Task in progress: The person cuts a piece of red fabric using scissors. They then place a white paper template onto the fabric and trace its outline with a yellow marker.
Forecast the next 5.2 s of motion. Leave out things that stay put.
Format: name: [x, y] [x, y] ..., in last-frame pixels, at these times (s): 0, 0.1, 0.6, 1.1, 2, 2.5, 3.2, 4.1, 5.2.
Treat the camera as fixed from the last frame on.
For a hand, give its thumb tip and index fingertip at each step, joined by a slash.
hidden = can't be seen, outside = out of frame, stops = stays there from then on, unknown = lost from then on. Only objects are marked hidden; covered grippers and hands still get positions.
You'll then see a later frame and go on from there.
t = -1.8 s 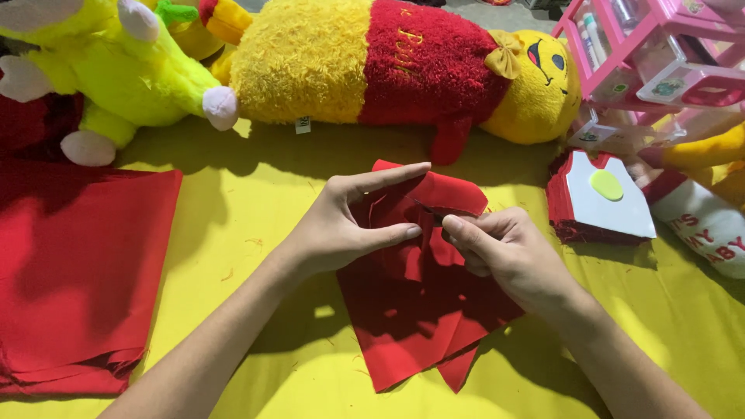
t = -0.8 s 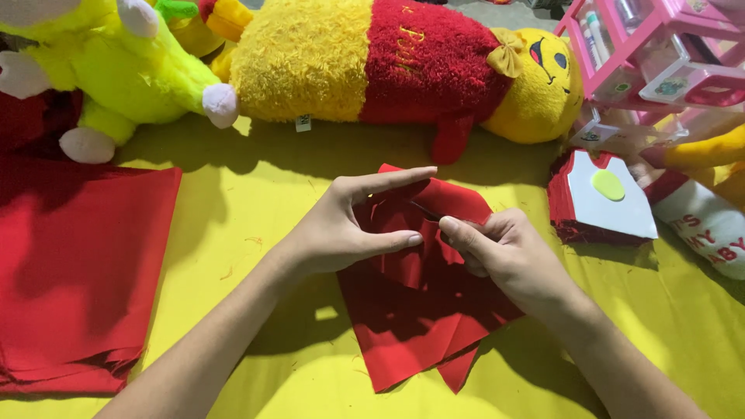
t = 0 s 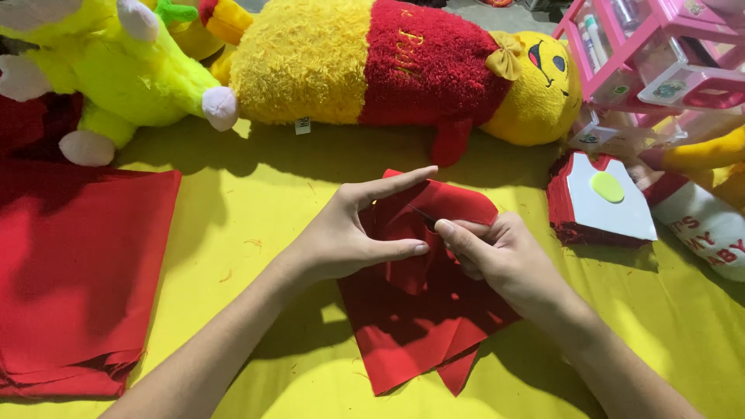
green-handled thread snips: [433, 223] [433, 223] [429, 222] [435, 219] [429, 224] [430, 222] [427, 225] [440, 203] [483, 243]
vest-shaped red fabric cutout: [442, 200] [442, 200] [445, 202] [445, 201] [449, 207] [449, 205] [452, 210] [425, 155] [441, 206]
left hand: [428, 252]/[434, 167] [428, 250]/[434, 166] [430, 253]/[434, 168] [420, 224]/[430, 165] [420, 249]/[432, 182] [422, 253]/[435, 179] [422, 259]/[439, 186] [395, 184]/[404, 137] [421, 213]/[413, 157]
right hand: [441, 230]/[457, 265] [442, 228]/[455, 263] [439, 226]/[448, 259] [441, 221]/[453, 255] [438, 230]/[439, 249] [438, 233]/[441, 257] [434, 235]/[447, 268] [451, 212]/[445, 239] [469, 201]/[456, 198]

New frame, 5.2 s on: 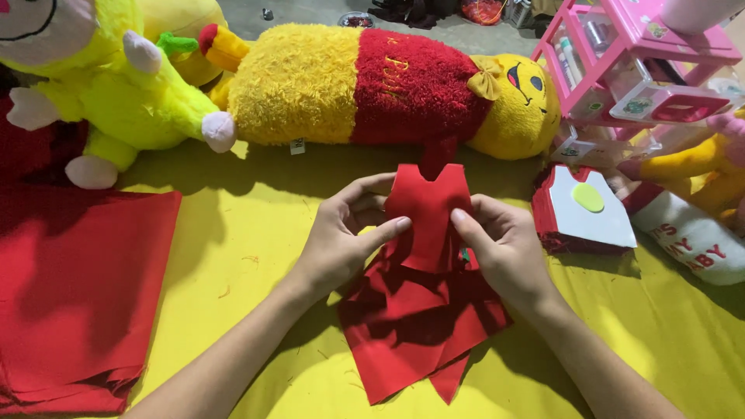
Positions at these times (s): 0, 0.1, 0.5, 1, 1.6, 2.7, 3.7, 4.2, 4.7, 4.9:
green-handled thread snips: [464, 254] [463, 250] [459, 236] [453, 218] stops
vest-shaped red fabric cutout: [428, 219] [426, 216] [425, 208] [482, 207] [529, 201] [588, 178] [586, 202] [587, 201] [585, 199] [591, 205]
white paper template: [590, 209] [590, 209] [590, 209] [590, 209] [574, 209] [486, 228] stops
round yellow marking chalk: [588, 198] [588, 198] [588, 198] [588, 198] [584, 199] hidden [462, 248] stops
left hand: [410, 226]/[401, 174] [403, 221]/[390, 180] [392, 198]/[399, 191] [455, 196]/[457, 186] [511, 186]/[530, 174] [564, 177]/[580, 152] [590, 224]/[575, 202] [590, 230]/[582, 204] [609, 229]/[587, 214] [619, 179]/[605, 184]
right hand: [455, 214]/[443, 211] [451, 208]/[441, 207] [452, 204]/[438, 203] [518, 202]/[509, 204] [585, 242]/[592, 200] [727, 200]/[648, 181] [622, 193]/[619, 183] [627, 193]/[619, 177] [615, 196]/[613, 192] [626, 197]/[614, 205]

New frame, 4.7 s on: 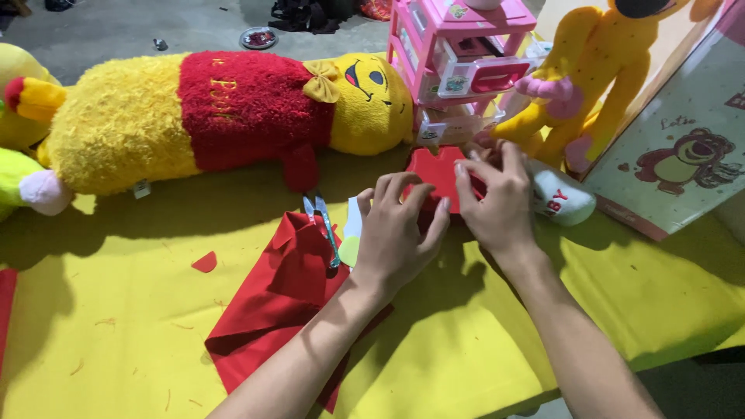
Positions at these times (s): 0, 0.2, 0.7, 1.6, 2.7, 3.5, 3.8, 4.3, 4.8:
green-handled thread snips: [324, 228] [324, 228] [324, 228] [333, 225] [349, 192] [336, 179] [357, 168] [363, 210] [358, 238]
large red fabric piece: [285, 305] [285, 305] [274, 310] [210, 244] [214, 200] [221, 193] [243, 202] [219, 259] [250, 269]
small red fabric offcut: hidden hidden hidden hidden [247, 308] [247, 308] [247, 308] [247, 308] [201, 373]
left hand: [448, 203]/[433, 192] [423, 159]/[420, 165] [222, 259]/[252, 215] [141, 217]/[140, 162] [187, 185]/[194, 182] [176, 183]/[190, 196] [216, 205]/[204, 204] [90, 235]/[136, 179] [207, 378]/[187, 328]
right hand: [461, 169]/[461, 166] [455, 171]/[451, 179] [312, 251]/[335, 225] [314, 197]/[326, 224] [348, 161]/[335, 183] [306, 206]/[349, 199] [330, 191]/[366, 189] [329, 245]/[371, 241] [344, 256]/[374, 260]

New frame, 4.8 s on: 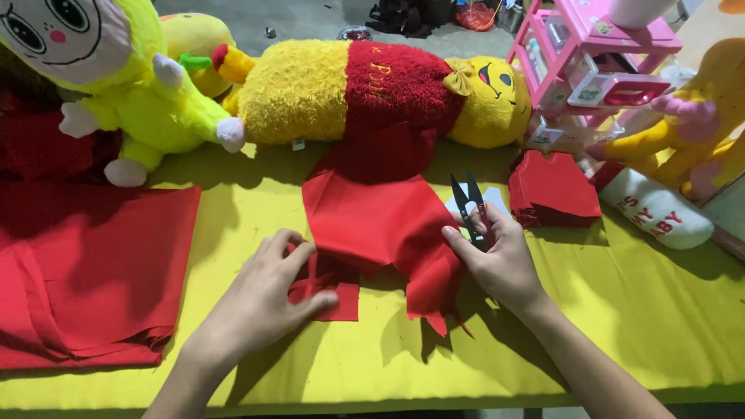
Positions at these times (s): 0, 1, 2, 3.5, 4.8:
green-handled thread snips: [471, 213] [458, 230] [467, 184] [388, 180] [432, 191]
large red fabric piece: [382, 219] [390, 228] [384, 223] [365, 208] [377, 188]
white paper template: [480, 209] [480, 209] [457, 210] [385, 221] [394, 227]
round yellow marking chalk: hidden hidden [452, 226] [387, 208] [395, 213]
small red fabric offcut: [329, 293] [307, 342] stops
left hand: [330, 300]/[317, 258] [341, 215]/[330, 200] [344, 171]/[336, 139] [372, 234]/[379, 179] [381, 252]/[386, 199]
right hand: [453, 227]/[481, 236] [442, 250]/[470, 248] [462, 187]/[471, 187] [386, 194]/[403, 188] [400, 226]/[398, 220]

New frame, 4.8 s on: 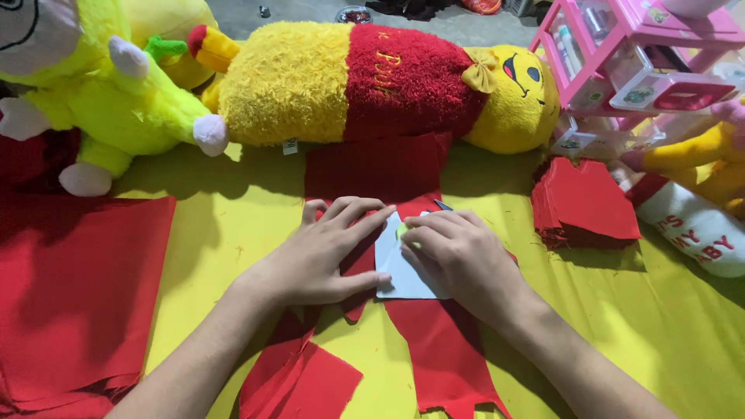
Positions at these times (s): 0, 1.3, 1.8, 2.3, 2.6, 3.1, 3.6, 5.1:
green-handled thread snips: [446, 208] [489, 216] [493, 214] [484, 213] [484, 213] [488, 212] stops
white paper template: [405, 261] [422, 255] stops
round yellow marking chalk: [403, 233] [468, 212] [474, 212] [460, 216] [459, 216] [466, 212] stops
left hand: [386, 281]/[393, 217] [399, 287]/[419, 253] [404, 293]/[420, 263] [401, 278]/[421, 264] [394, 274]/[419, 259] [404, 281]/[419, 262] [405, 281]/[418, 268] [408, 287]/[422, 265]
right hand: [408, 248]/[406, 241] [464, 197]/[449, 194] [466, 197]/[455, 190] [454, 206]/[449, 197] [452, 208]/[448, 199] [456, 205]/[452, 196] [457, 206]/[452, 197] [463, 205]/[457, 195]

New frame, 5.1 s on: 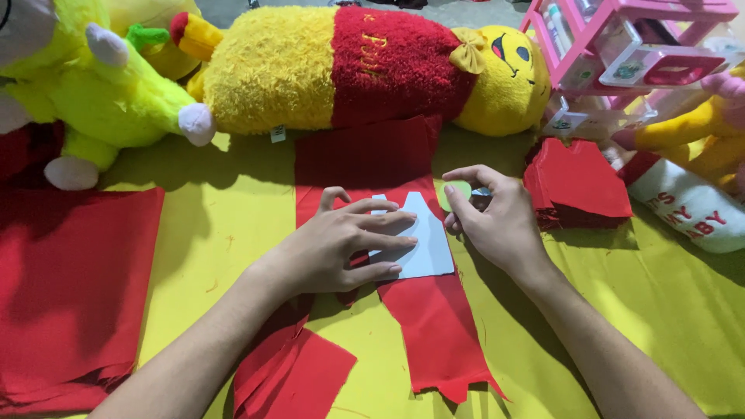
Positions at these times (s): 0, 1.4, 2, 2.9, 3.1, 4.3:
green-handled thread snips: [481, 194] [476, 208] [475, 209] [473, 212] hidden hidden
round yellow marking chalk: [455, 194] [448, 205] [447, 204] [444, 206] [433, 192] [422, 183]
right hand: [454, 190]/[448, 180] [450, 200]/[438, 186] [447, 204]/[438, 184] [444, 204]/[435, 186] [433, 194]/[426, 177] [425, 182]/[417, 175]

